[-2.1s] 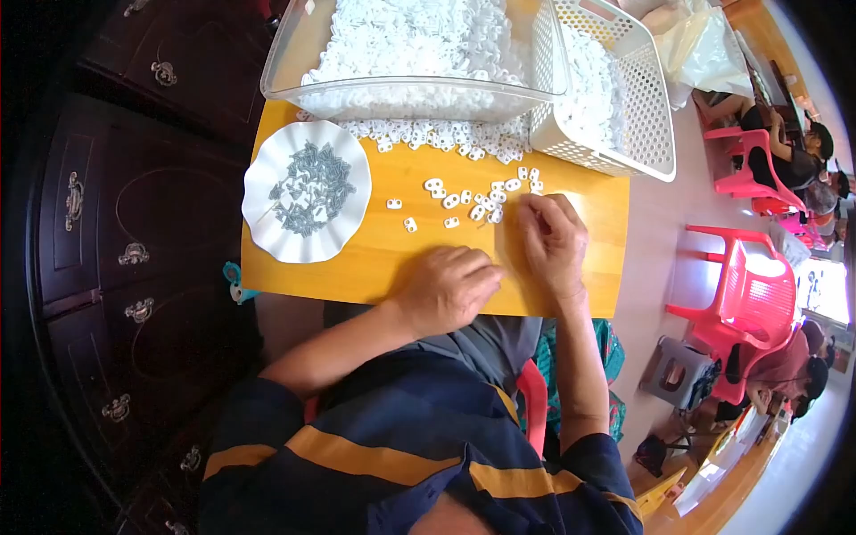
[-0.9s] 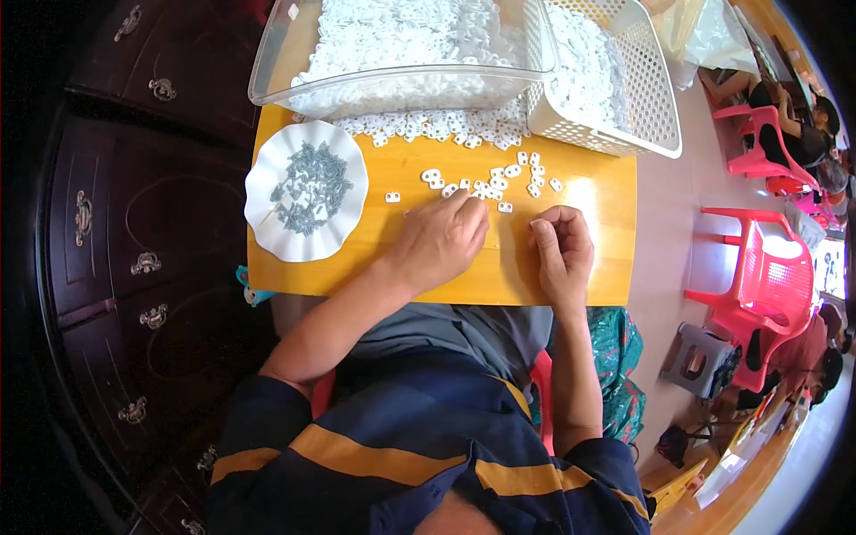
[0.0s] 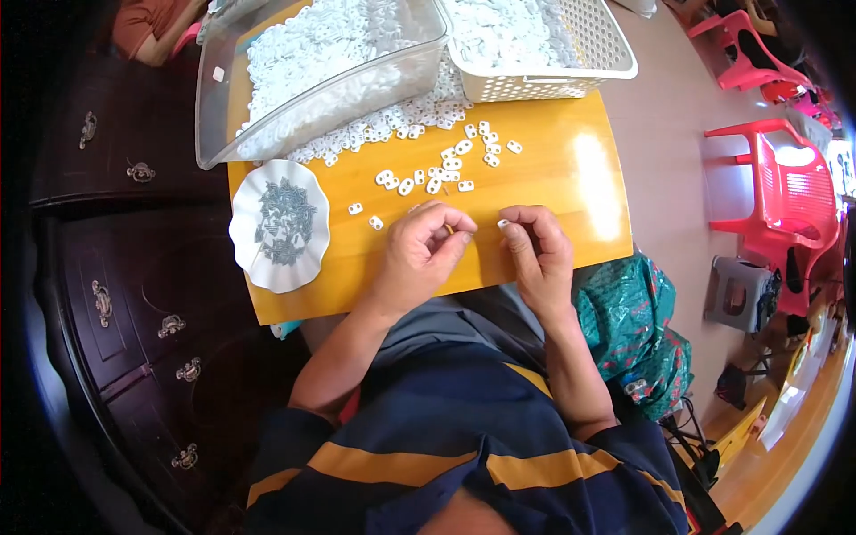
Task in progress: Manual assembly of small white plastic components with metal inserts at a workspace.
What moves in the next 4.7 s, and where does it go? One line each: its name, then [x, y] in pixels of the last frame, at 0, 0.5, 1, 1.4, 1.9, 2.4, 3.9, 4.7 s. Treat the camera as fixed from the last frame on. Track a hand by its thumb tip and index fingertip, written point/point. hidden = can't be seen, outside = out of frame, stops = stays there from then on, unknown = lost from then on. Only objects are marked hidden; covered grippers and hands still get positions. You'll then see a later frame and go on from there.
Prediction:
small white two-hole plastic piece: [503, 223] [501, 227] [498, 232] [494, 235] [490, 240] [489, 238] hidden [490, 235]
left hand: [461, 235]/[463, 232] [474, 234]/[475, 227] [480, 230]/[482, 222] [483, 230]/[482, 221] [480, 233]/[482, 221] [479, 233]/[479, 220] [478, 237]/[484, 223] [435, 195]/[430, 184]
right hand: [506, 228]/[505, 218] [507, 230]/[508, 225] [504, 234]/[502, 219] [499, 236]/[504, 226] [497, 239]/[507, 235] stops

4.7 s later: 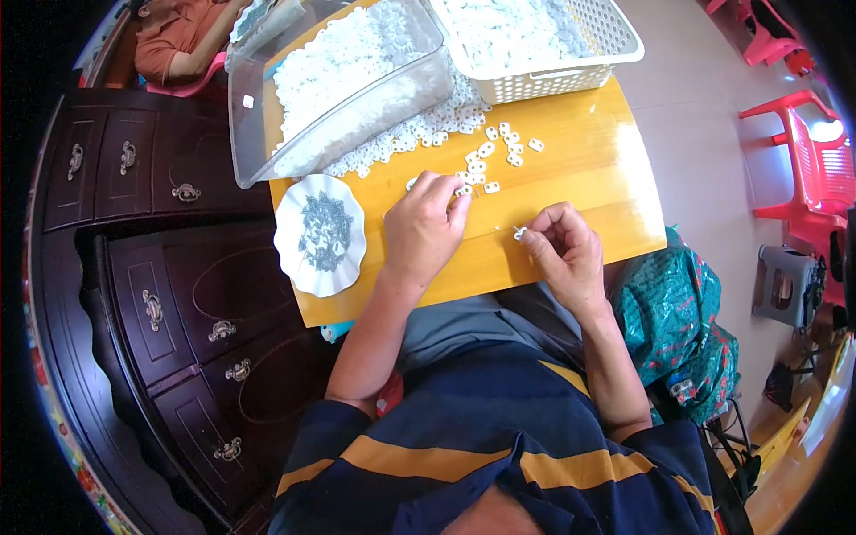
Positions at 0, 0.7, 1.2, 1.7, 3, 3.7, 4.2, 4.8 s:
white oval two-hole plastic cover: [463, 190] [490, 214] [502, 225] [506, 226] [508, 228] stops
left hand: [465, 198]/[459, 188] [487, 219]/[486, 204] [496, 228]/[504, 214] [498, 228]/[504, 215] [499, 230]/[507, 218] [499, 231]/[509, 216] [500, 234]/[509, 221] [501, 236]/[510, 223]

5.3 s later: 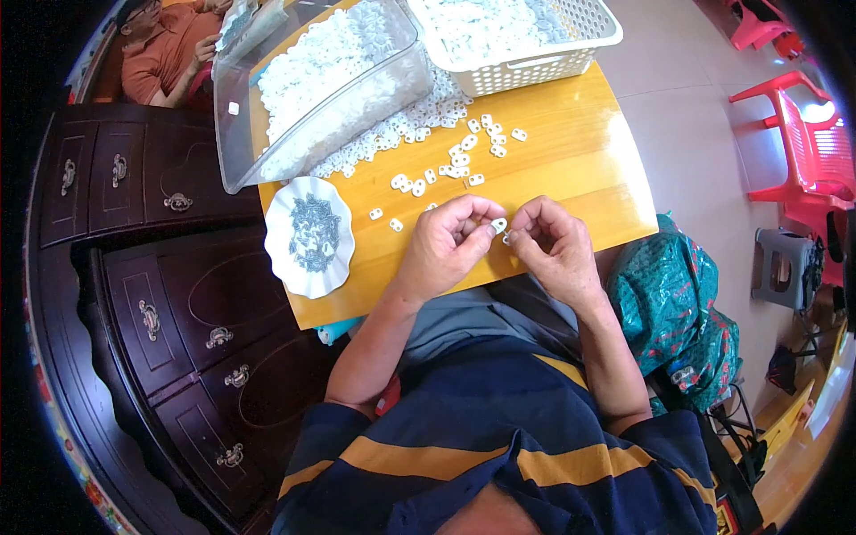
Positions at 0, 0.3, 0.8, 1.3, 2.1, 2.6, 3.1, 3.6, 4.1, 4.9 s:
small white two-hole plastic piece: [507, 238] [510, 238] [510, 238] [510, 234] [510, 231] [515, 223] stops
white oval two-hole plastic cover: [499, 225] [502, 227] [502, 226] [505, 227] [506, 224] [511, 213] [514, 211] [516, 219] stops
left hand: [488, 229]/[495, 217] [491, 231]/[498, 219] [492, 228]/[499, 219] [494, 228]/[501, 220] [497, 227]/[503, 216] [503, 228]/[512, 204] [522, 232]/[520, 196] [522, 235]/[523, 205] [524, 232]/[520, 217] [525, 230]/[525, 213]
right hand: [513, 233]/[517, 231] [513, 232]/[519, 232] [514, 233]/[520, 233] [514, 231]/[521, 229] [513, 228]/[525, 227] [520, 221]/[533, 218] [525, 216]/[531, 205] stops

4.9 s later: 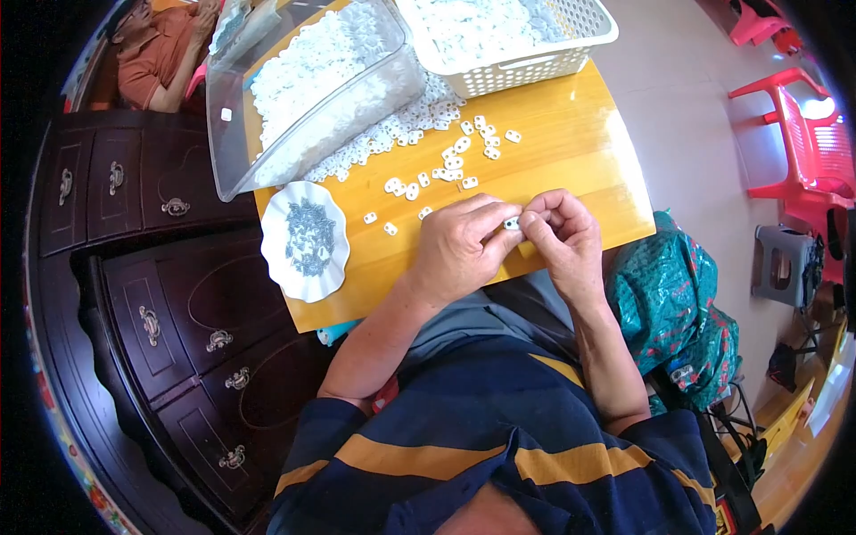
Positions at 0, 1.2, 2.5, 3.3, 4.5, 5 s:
small white two-hole plastic piece: [512, 225] [540, 213] [569, 148] stops
white oval two-hole plastic cover: [512, 222] [540, 210] [569, 147] stops
small white two-hole plastic piece: [469, 182] [469, 182] hidden hidden [492, 178] [493, 190]
left hand: [519, 233]/[519, 215] [475, 224]/[468, 191] [468, 278]/[464, 269] [468, 257]/[465, 254] [455, 240]/[456, 237] [467, 192]/[473, 191]
right hand: [524, 216]/[527, 212] [547, 201]/[548, 200] [466, 174]/[475, 169] [488, 192]/[500, 186] [494, 182]/[495, 176] [508, 189]/[502, 182]

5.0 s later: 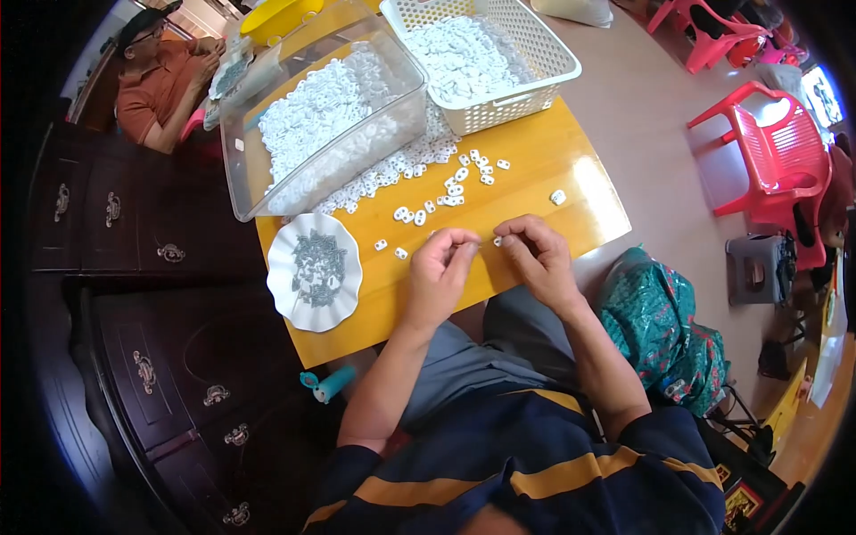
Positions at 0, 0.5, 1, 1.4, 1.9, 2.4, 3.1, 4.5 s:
white oval two-hole plastic cover: [420, 217] [420, 217] [420, 217] [420, 217] [420, 217] [420, 217] [419, 215] [485, 241]
tiny metal insert: [479, 246] [485, 239] [489, 240] [489, 244] [505, 235] [504, 234] [501, 235] hidden
left hand: [472, 243]/[477, 243] [482, 237]/[477, 226] [484, 238]/[483, 226] [484, 240]/[486, 224] [443, 222]/[442, 198] [410, 222]/[408, 204] [421, 219]/[419, 206] [477, 251]/[479, 230]

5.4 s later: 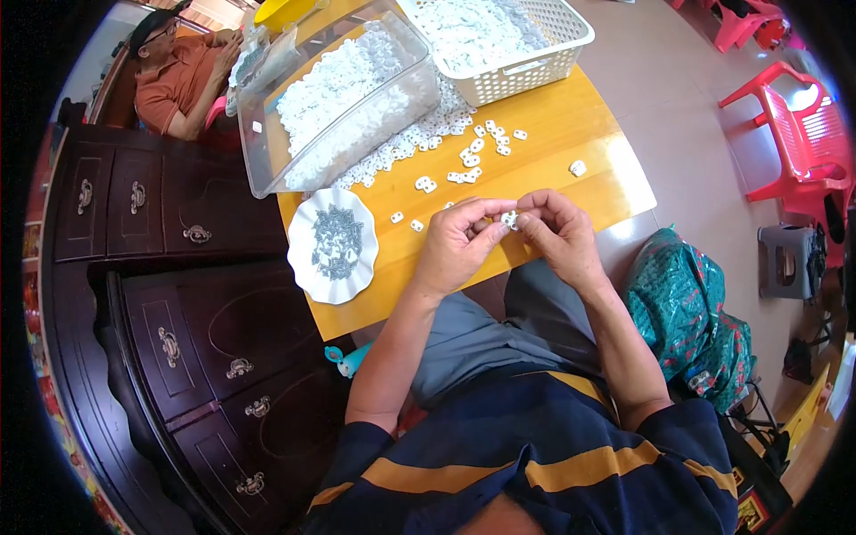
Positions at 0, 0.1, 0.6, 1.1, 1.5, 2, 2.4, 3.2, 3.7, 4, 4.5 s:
small white two-hole plastic piece: [514, 223] [513, 226] [518, 223] [516, 224] [518, 221] [520, 220] [551, 197] [546, 189] [546, 189] [546, 189] hidden
white oval two-hole plastic cover: [507, 218] [508, 221] [517, 217] [516, 217] [518, 217] [520, 217] [551, 195] [546, 189] [546, 189] [546, 189] hidden
left hand: [504, 226]/[511, 207] [508, 227]/[515, 209] [524, 239]/[520, 199] [522, 233]/[518, 206] [523, 229]/[520, 207] [512, 235]/[508, 211] [455, 256]/[455, 246] [445, 318]/[447, 309] [408, 293]/[391, 274] [388, 305]/[371, 287] [387, 324]/[367, 305]
right hand: [518, 218]/[516, 215] [520, 217]/[517, 214] [524, 216]/[519, 219] [527, 210]/[519, 221] [528, 213]/[522, 221] [533, 211]/[527, 222] [565, 191]/[567, 197] [583, 201]/[580, 207] [522, 289]/[526, 292] [512, 257]/[511, 249] [479, 225]/[476, 229]

